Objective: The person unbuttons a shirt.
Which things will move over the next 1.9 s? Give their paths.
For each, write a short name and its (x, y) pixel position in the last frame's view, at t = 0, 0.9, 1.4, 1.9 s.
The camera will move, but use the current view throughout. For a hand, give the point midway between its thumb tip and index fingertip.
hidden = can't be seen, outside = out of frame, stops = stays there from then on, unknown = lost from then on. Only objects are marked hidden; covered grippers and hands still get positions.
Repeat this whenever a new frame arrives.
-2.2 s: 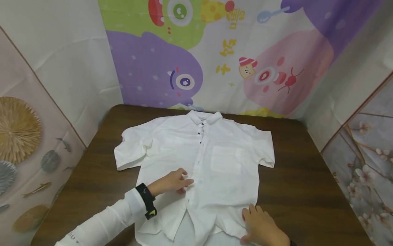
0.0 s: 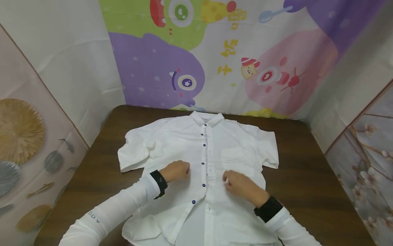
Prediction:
left hand: (188, 171) (175, 152) (172, 152) (183, 155)
right hand: (223, 181) (181, 217) (199, 228) (215, 179)

